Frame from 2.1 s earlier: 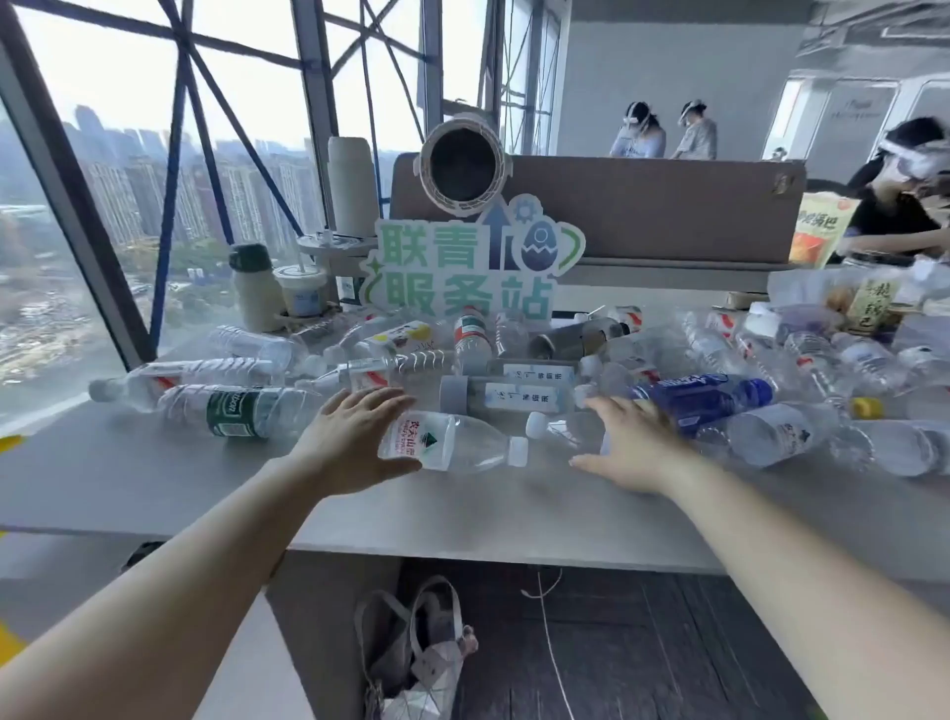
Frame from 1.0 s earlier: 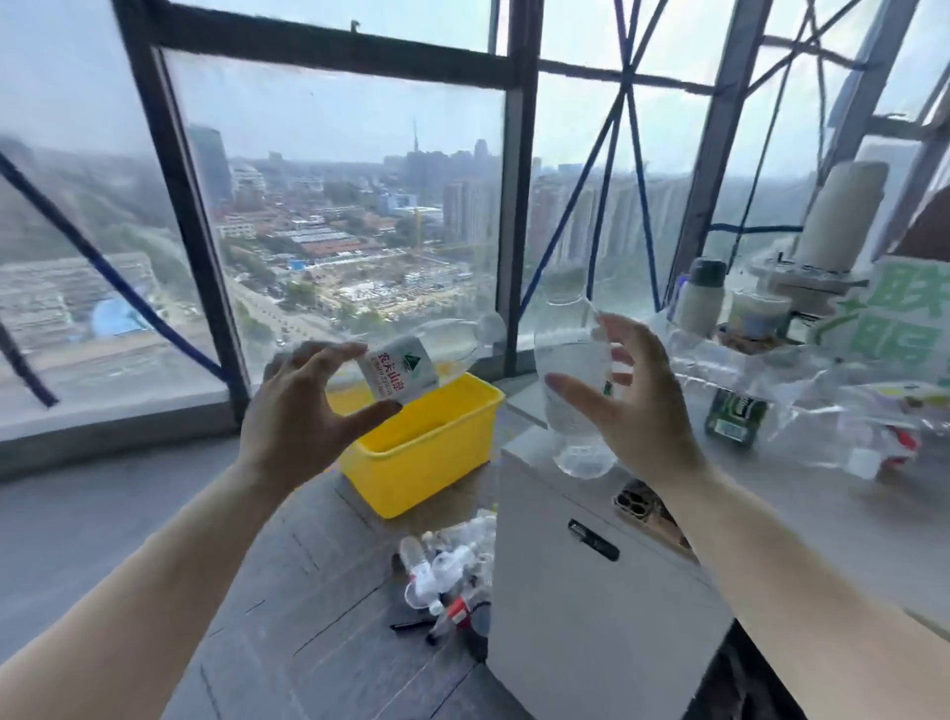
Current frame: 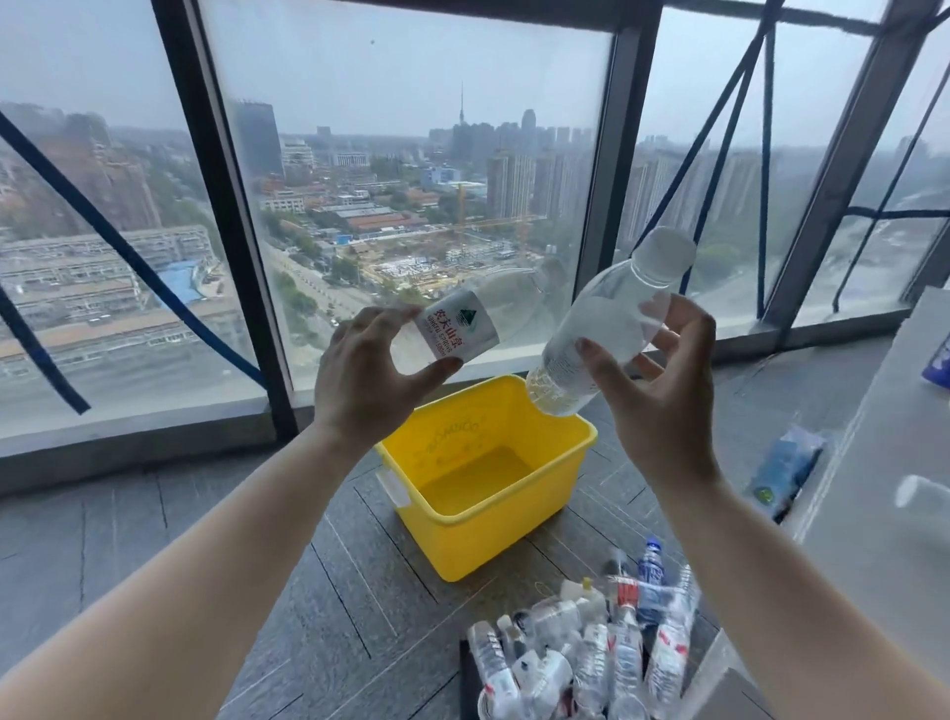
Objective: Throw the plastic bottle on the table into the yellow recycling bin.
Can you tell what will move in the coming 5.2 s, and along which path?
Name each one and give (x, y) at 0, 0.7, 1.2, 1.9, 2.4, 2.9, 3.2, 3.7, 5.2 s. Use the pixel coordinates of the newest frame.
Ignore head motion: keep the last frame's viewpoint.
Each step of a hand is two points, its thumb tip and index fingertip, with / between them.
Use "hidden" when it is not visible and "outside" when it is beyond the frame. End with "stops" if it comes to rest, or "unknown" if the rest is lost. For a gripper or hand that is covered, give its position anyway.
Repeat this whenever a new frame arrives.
clear bottle with white mountain label: (472, 316) (435, 410) hidden hidden hidden hidden hidden hidden hidden
plain clear bottle with white cap: (606, 327) (458, 442) hidden hidden hidden hidden hidden hidden hidden
ribbed clear bottle with red and white label: (932, 502) (932, 502) (932, 502) (932, 502) outside outside (862, 349) (496, 299) hidden
clear bottle with green label: hidden hidden hidden outside outside outside (883, 351) (617, 295) (445, 493)
left hand: (456, 356)/(417, 304) (447, 345)/(427, 303) (540, 364)/(533, 316) outside outside outside (812, 441)/(747, 311) (461, 379)/(408, 306) (579, 333)/(555, 291)
right hand: (584, 340)/(648, 299) (525, 344)/(567, 329) (603, 361)/(635, 331) outside outside outside outside (609, 349)/(660, 297) (668, 356)/(697, 325)

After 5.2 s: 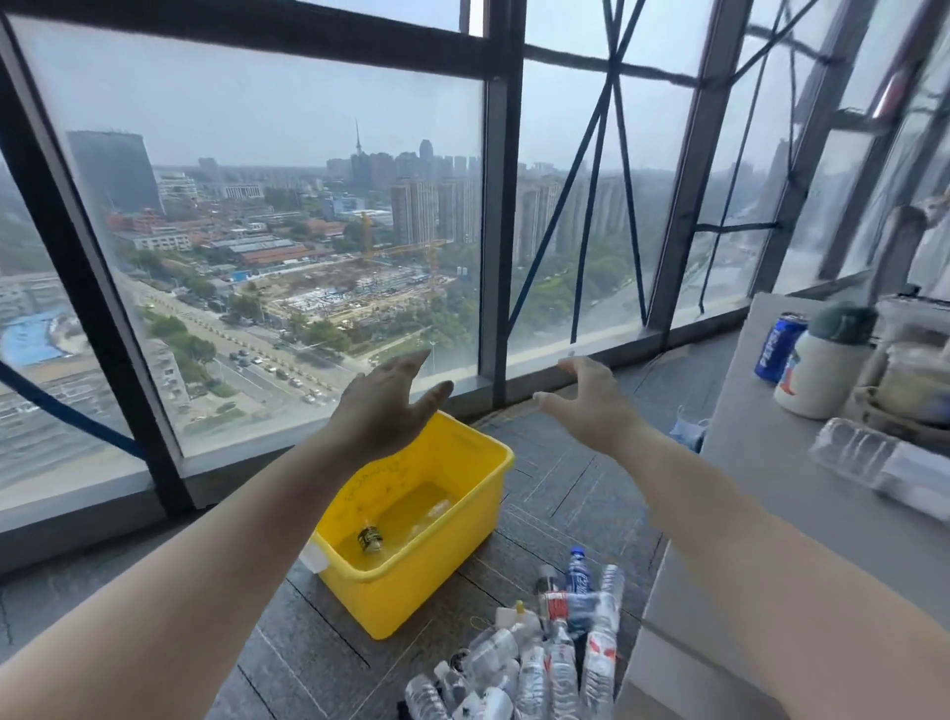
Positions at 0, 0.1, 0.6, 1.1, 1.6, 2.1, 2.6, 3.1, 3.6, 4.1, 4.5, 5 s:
clear bottle with white mountain label: (898, 468) (898, 468) (898, 468) (920, 476) (900, 487) (837, 493) (618, 417) (333, 354) (338, 299) hidden hidden hidden
white-capped clear bottle with red and white label: outside outside outside outside outside outside (868, 459) (482, 350) (431, 299) (394, 517) (394, 517) hidden
left hand: (450, 383)/(427, 342) (499, 390)/(475, 345) outside/(891, 429) outside outside (896, 533)/(886, 451) (697, 518)/(613, 410) (337, 415)/(287, 365) (336, 329)/(301, 293) (330, 401)/(310, 360) (405, 386)/(396, 341) (756, 499)/(721, 425)
right hand: (535, 392)/(559, 359) (582, 403)/(604, 366) outside outside outside outside (889, 550)/outside (446, 392)/(497, 342) (385, 315)/(431, 288) (422, 404)/(456, 378) (479, 399)/(499, 372) (881, 528)/(880, 471)

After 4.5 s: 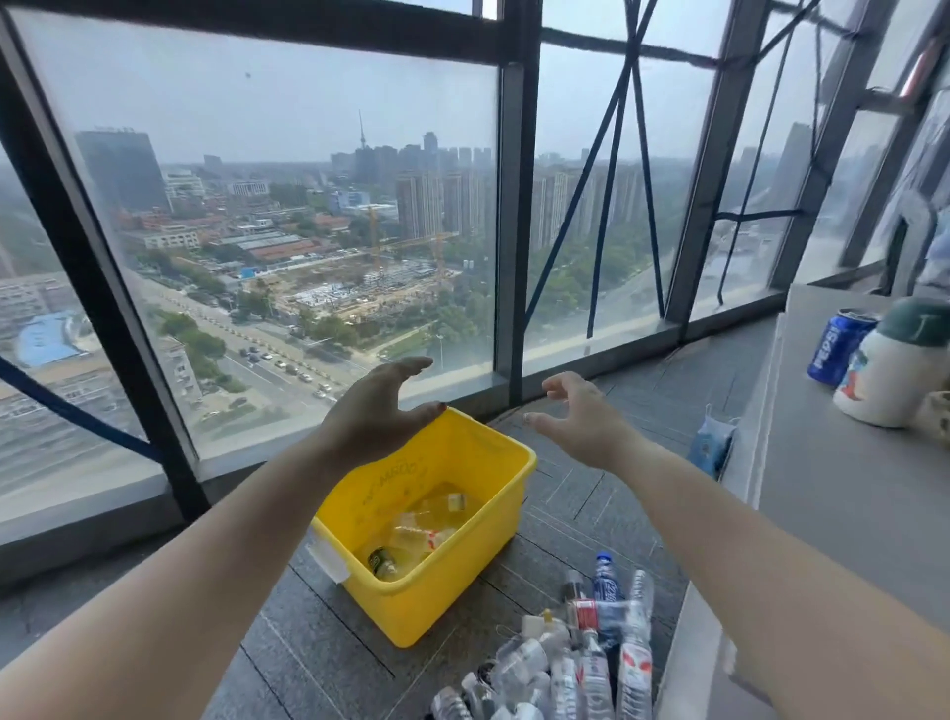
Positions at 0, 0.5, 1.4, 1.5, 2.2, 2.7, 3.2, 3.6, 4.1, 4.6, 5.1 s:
ribbed clear bottle with red-marked label: outside outside outside outside outside outside (523, 495) (388, 402) (375, 343) (394, 458) hidden
white-capped clear bottle with pale label: outside outside outside outside outside outside (789, 537) (561, 357) (461, 331) hidden hidden
left hand: (446, 401)/(434, 350) (883, 545)/(826, 452) outside outside outside outside (514, 590)/(435, 471) (373, 454)/(312, 379) (359, 378)/(314, 324) (393, 419)/(364, 373) (628, 441)/(587, 362)
right hand: (524, 413)/(542, 381) outside outside outside outside outside (861, 488)/(860, 432) (596, 320)/(624, 296) (469, 316)/(504, 289) (475, 399)/(492, 367) (700, 434)/(711, 372)

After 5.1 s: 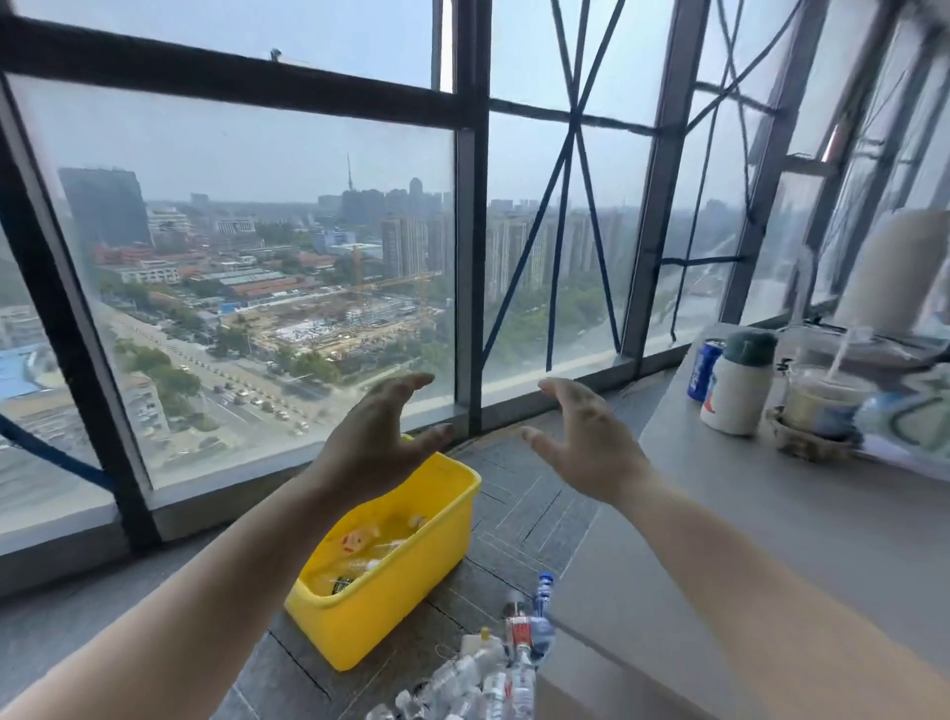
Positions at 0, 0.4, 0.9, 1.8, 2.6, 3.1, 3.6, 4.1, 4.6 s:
bottle with yellow fruit label: outside outside outside outside (591, 466) (304, 383) (304, 303) hidden hidden
clear cylindrical bottle with grey cap: outside outside outside outside (888, 582) (430, 374) (380, 293) (337, 485) hidden
left hand: (453, 424)/(434, 368) (831, 558)/(769, 461) outside outside (603, 540)/(530, 454) (298, 442)/(232, 372) (293, 344)/(243, 292) (307, 416)/(274, 368) (400, 431)/(372, 380)
right hand: (522, 424)/(540, 379) (943, 582)/outside outside outside (760, 542)/(816, 460) (420, 377)/(473, 323) (380, 303)/(426, 265) (403, 406)/(430, 379) (478, 432)/(496, 401)

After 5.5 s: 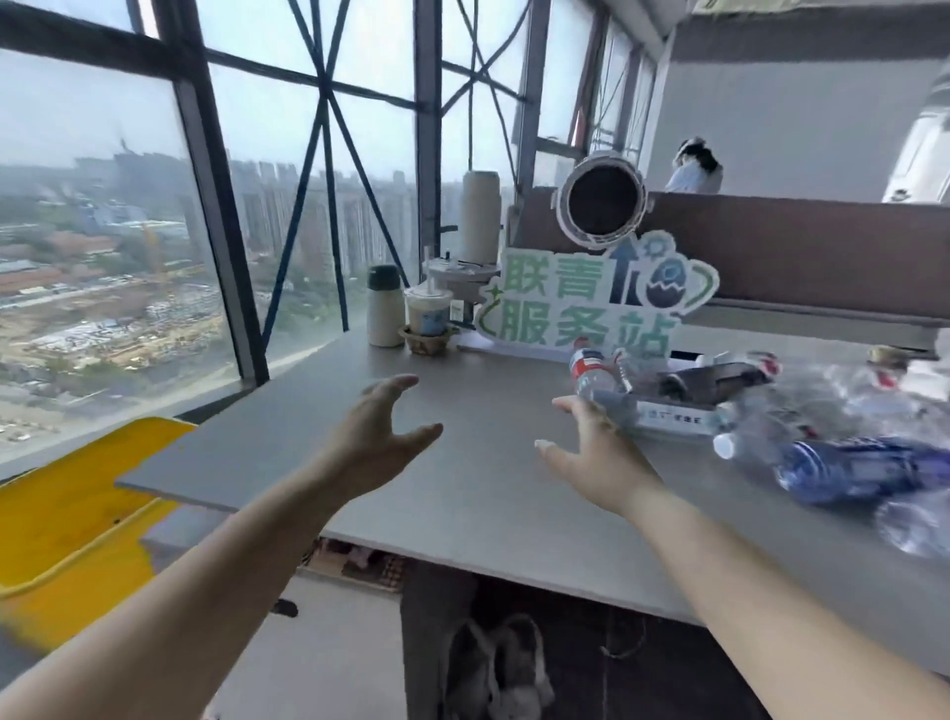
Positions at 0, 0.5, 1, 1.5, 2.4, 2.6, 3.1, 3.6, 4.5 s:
clear cylindrical bottle with grey cap: (668, 419) (668, 419) (658, 412) (646, 420) (298, 415) (40, 407) outside outside hidden
blue plastic bottle: (858, 468) (858, 468) (867, 463) (842, 467) (440, 433) (155, 398) outside outside outside
left hand: (438, 424)/(417, 372) (595, 433)/(569, 373) (626, 425)/(611, 367) (614, 447)/(608, 396) (264, 488)/(225, 407) (10, 489)/outside outside outside outside
right hand: (537, 438)/(553, 398) (744, 478)/(757, 438) (767, 467)/(790, 415) (802, 495)/(791, 419) (399, 494)/(453, 377) (129, 441)/(215, 344) outside outside (98, 372)/(126, 344)

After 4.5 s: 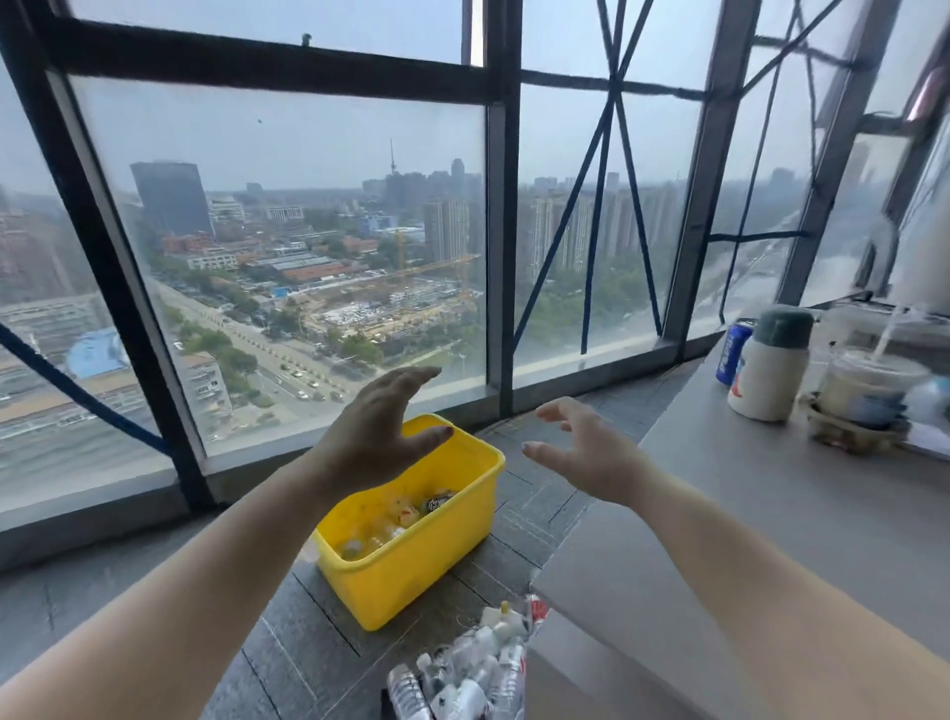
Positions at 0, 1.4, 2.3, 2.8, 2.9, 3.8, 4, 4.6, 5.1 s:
red-capped bottle with red label: outside outside outside outside outside (225, 460) (232, 414) (323, 304) (347, 455)
white-capped clear bottle with red and white label: hidden hidden outside hidden hidden (391, 486) (369, 426) (381, 297) (402, 437)
left hand: (453, 427)/(441, 358) outside outside outside outside (204, 531)/(157, 445) (218, 468)/(174, 401) (313, 336)/(288, 288) (327, 384)/(306, 339)

